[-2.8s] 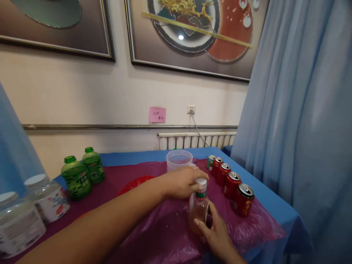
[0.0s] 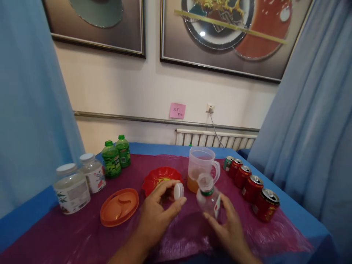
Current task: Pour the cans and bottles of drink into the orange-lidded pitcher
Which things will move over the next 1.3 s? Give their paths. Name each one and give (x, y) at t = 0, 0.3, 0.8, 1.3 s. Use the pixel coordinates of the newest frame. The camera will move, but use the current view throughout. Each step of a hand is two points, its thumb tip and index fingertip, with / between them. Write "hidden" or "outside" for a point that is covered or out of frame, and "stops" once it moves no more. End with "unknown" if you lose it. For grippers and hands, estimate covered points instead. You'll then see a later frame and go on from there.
clear plastic drink bottle with green and white label: (210, 200) (204, 209) (208, 215) (199, 230)
white bottle cap: (179, 191) (192, 195) (198, 205) (198, 209)
left hand: (183, 199)/(180, 185) (199, 202)/(198, 189) (202, 216)/(211, 198) (200, 243)/(202, 180)
right hand: (209, 212)/(216, 194) (204, 219)/(210, 198) (205, 225)/(208, 203) (194, 246)/(194, 211)

